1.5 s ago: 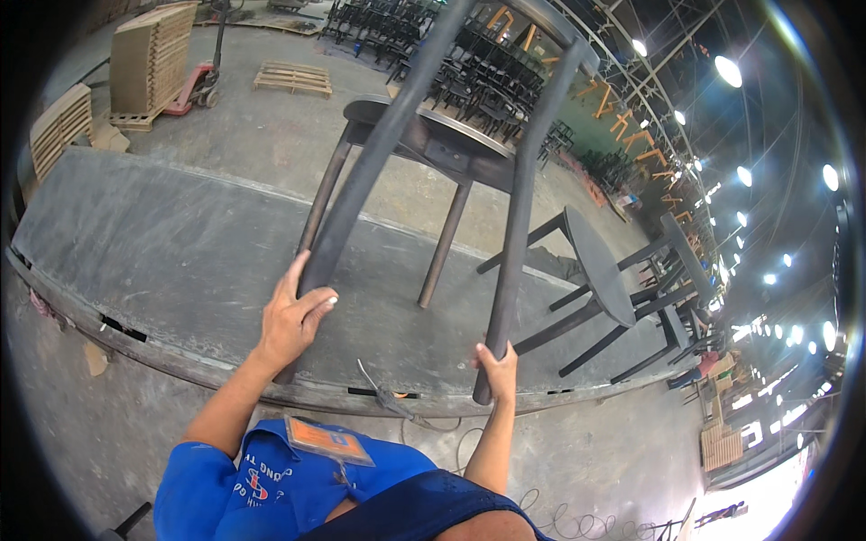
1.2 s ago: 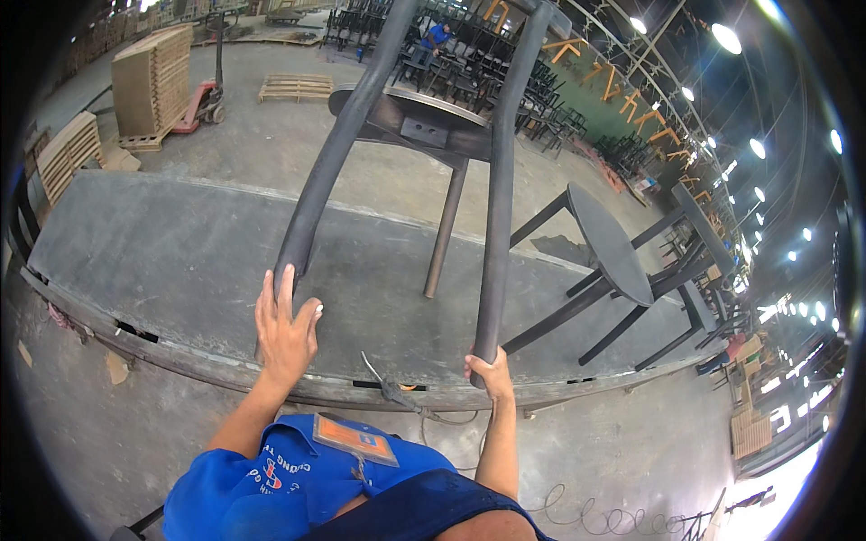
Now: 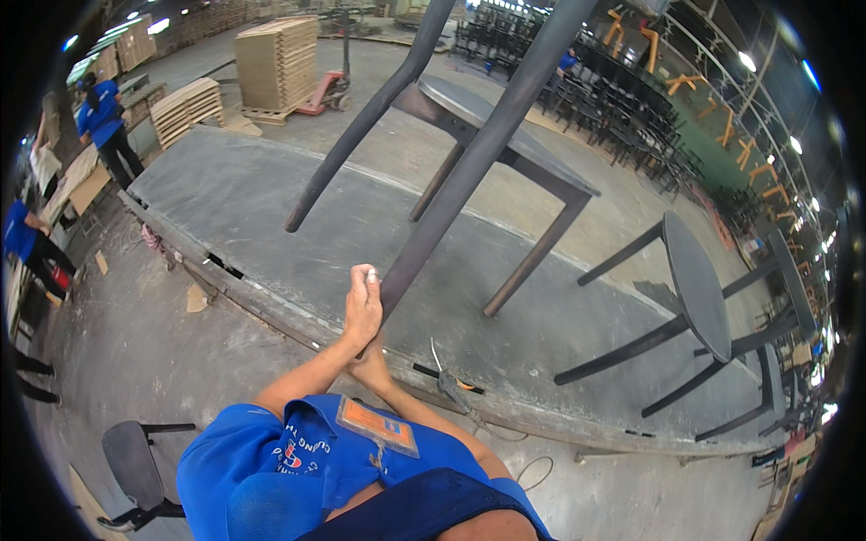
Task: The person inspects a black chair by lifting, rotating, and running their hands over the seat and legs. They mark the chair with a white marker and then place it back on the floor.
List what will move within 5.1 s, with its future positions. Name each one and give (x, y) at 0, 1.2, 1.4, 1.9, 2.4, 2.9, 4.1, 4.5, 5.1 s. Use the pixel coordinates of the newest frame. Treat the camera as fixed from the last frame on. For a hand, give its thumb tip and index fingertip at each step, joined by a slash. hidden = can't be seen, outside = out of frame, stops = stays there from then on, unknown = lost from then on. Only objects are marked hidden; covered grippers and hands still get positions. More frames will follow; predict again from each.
black wooden chair: (498, 135) (539, 180) (533, 168) (529, 146) (546, 151) (543, 151) (555, 158) (538, 151) (524, 145)
white chalk marker: (372, 275) (357, 245) (366, 234) (401, 194) (460, 142) (457, 142) (364, 197) (327, 218) (328, 219)
left hand: (372, 274)/(372, 270) (351, 237)/(360, 245) (360, 231)/(367, 236) (406, 190)/(412, 190) (473, 147)/(467, 140) (465, 145)/(466, 138) (365, 195)/(371, 191) (327, 218)/(330, 213) (327, 219)/(325, 217)
right hand: (340, 349)/(369, 317) (639, 301)/(616, 316) (645, 290)/(622, 311) (647, 243)/(631, 273) (641, 243)/(627, 275) (640, 242)/(626, 272) (622, 241)/(615, 264) (595, 255)/(605, 267) (553, 307)/(575, 304)

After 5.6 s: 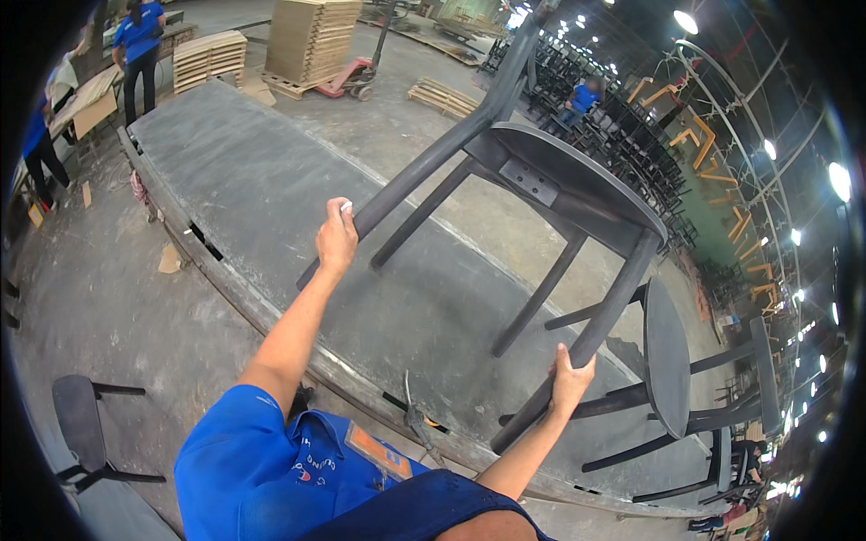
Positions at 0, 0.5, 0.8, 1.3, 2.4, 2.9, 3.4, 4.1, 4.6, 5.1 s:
black wooden chair: (558, 183) (546, 163) (538, 177) (481, 135) (540, 187) (535, 183) (550, 189) (529, 172) (530, 176) (524, 162)
white chalk marker: (346, 207) (371, 201) (344, 236) (329, 252) (351, 153) outside outside outside outside (349, 174)
left hand: (347, 208)/(342, 203) (371, 205)/(368, 198) (343, 238)/(344, 231) (329, 253)/(331, 248) (349, 160)/(353, 151) outside outside outside outside (351, 172)/(350, 165)
right hand: (561, 346)/(576, 345) (590, 314)/(606, 319) (561, 93)/(586, 65) (552, 2)/outside (576, 171)/(591, 192) (570, 167)/(586, 190) (573, 168)/(587, 194) (568, 164)/(583, 187) (566, 160)/(586, 192) (556, 136)/(579, 170)

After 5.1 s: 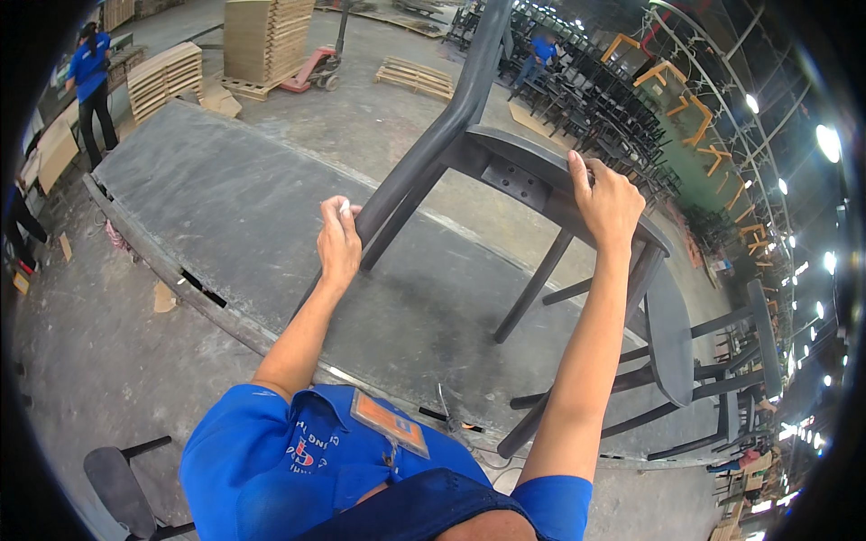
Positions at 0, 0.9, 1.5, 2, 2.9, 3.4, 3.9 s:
black wooden chair: (539, 183) (560, 180) (551, 173) (544, 177) (536, 176) stops
white chalk marker: (344, 207) (330, 193) (335, 178) (323, 201) (316, 216) (312, 215) (305, 208)
left hand: (345, 205)/(342, 195) (335, 196)/(324, 186) (340, 181)/(329, 172) (327, 206)/(319, 195) (318, 218)/(316, 208) (314, 217)/(310, 207) (308, 212)/(305, 201)
right hand: (573, 155)/(593, 185) (574, 315)/(601, 307) (540, 393)/(538, 381) (642, 243)/(644, 249) (654, 249)/(650, 254) (642, 258)/(651, 254) (614, 301)/(624, 281)

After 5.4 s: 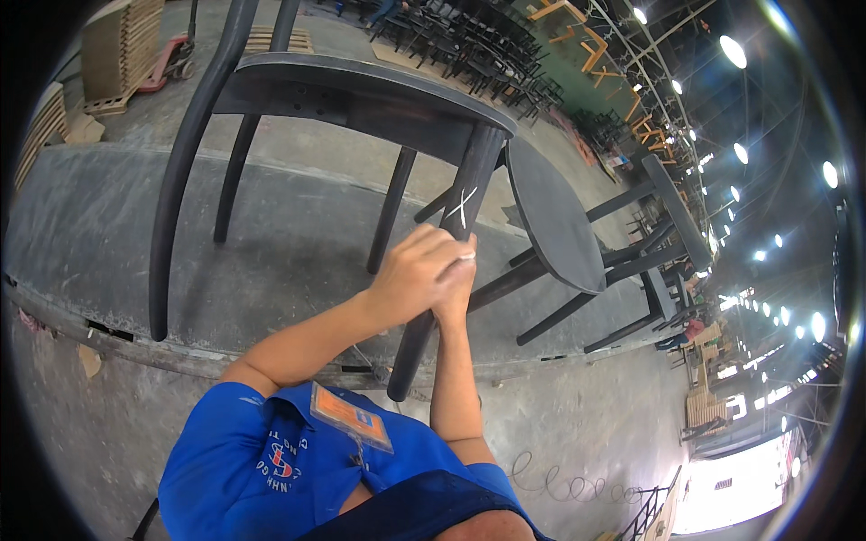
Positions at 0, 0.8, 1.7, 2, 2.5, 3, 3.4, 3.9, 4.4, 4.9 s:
black wooden chair: (363, 101) (337, 70) (332, 88) (328, 102) (339, 77) (332, 82) (366, 80) (365, 81) (337, 98) (314, 85)
white chalk marker: (467, 256) (182, 242) (125, 216) (122, 221) (128, 185) (156, 137) (181, 150) (204, 198) (222, 231) (277, 318)
left hand: (461, 258)/(462, 248) (181, 241)/(176, 241) (128, 220)/(126, 214) (123, 218)/(118, 218) (132, 186)/(120, 185) (160, 141)/(150, 138) (183, 159)/(179, 147) (215, 207)/(215, 204) (225, 234)/(223, 229) (278, 318)/(283, 321)
right hand: (420, 248)/(451, 230) (425, 200)/(443, 193) (409, 241)/(436, 223) (397, 263)/(431, 240) (398, 226)/(425, 205) (412, 165)/(423, 166) (419, 150)/(432, 156) (430, 141)/(440, 152) (414, 158)/(428, 163) (398, 181)/(423, 174)

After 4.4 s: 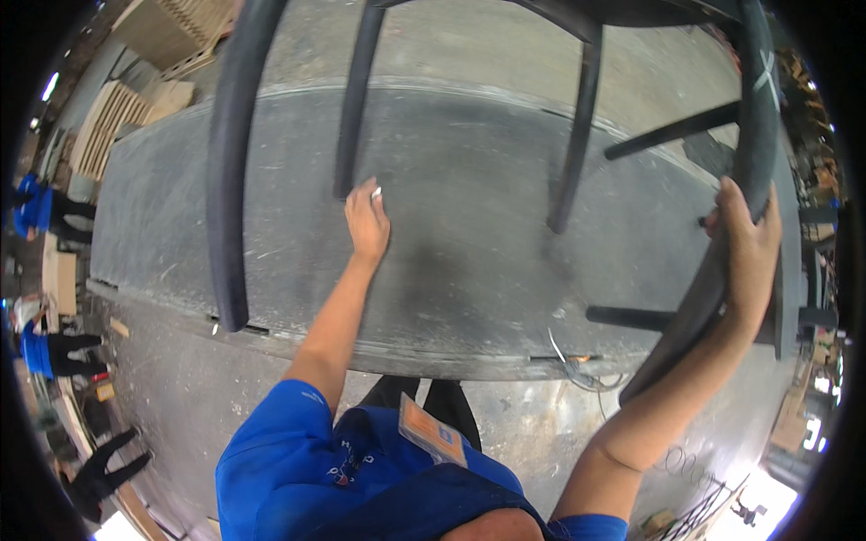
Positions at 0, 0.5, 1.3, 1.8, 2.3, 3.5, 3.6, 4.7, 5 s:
black wooden chair: (568, 14) outside (623, 67) (402, 105) (404, 104) hidden hidden hidden hidden
white chalk marker: (376, 193) (462, 309) (401, 399) (364, 451) (330, 446) (214, 392) (210, 392) (230, 407) (234, 408)
left hand: (381, 198)/(377, 190) (463, 311)/(469, 311) (532, 382)/(547, 385) (363, 460)/(373, 446) (322, 454)/(341, 443) (214, 406)/(214, 378) (210, 406)/(212, 377) (232, 420)/(230, 388) (235, 421)/(230, 393)
right hand: (724, 179)/(730, 182) (707, 225)/(727, 206) (582, 393)/(643, 342) (622, 223)/(577, 208) (699, 304)/(652, 273) (735, 223)/(781, 183) (740, 224)/(786, 185) unknown

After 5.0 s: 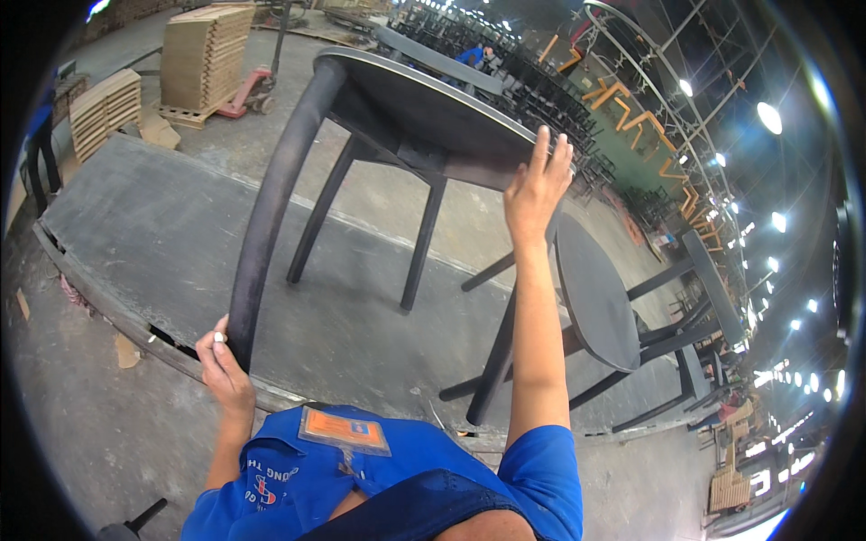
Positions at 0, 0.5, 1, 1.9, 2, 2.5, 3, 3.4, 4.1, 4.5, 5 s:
black wooden chair: (433, 119) (432, 116) (432, 135) (435, 196) (437, 199) (466, 208) (451, 176) (426, 140) (444, 143) stops
white chalk marker: (219, 337) (225, 336) (242, 273) (216, 238) (206, 254) (187, 273) (240, 265) (284, 259) (412, 268) (384, 264) (398, 247)
left hand: (217, 343)/(220, 327) (224, 341)/(226, 325) (239, 277)/(238, 269) (220, 244)/(216, 238) (211, 258)/(206, 252) (192, 277)/(183, 274) (206, 263)/(193, 259) (289, 253)/(281, 245) (414, 271)/(409, 267) (388, 265)/(384, 264) (399, 250)/(396, 248)
right hand: (528, 167)/(545, 128) (511, 176)/(543, 140) (498, 308)/(508, 298) (472, 353)/(481, 341) (465, 362)/(474, 349) (488, 366)/(466, 356) (506, 309)/(486, 309) (491, 207)/(498, 212) (492, 222)/(506, 221) (493, 217)/(510, 218) (497, 218)/(514, 217)

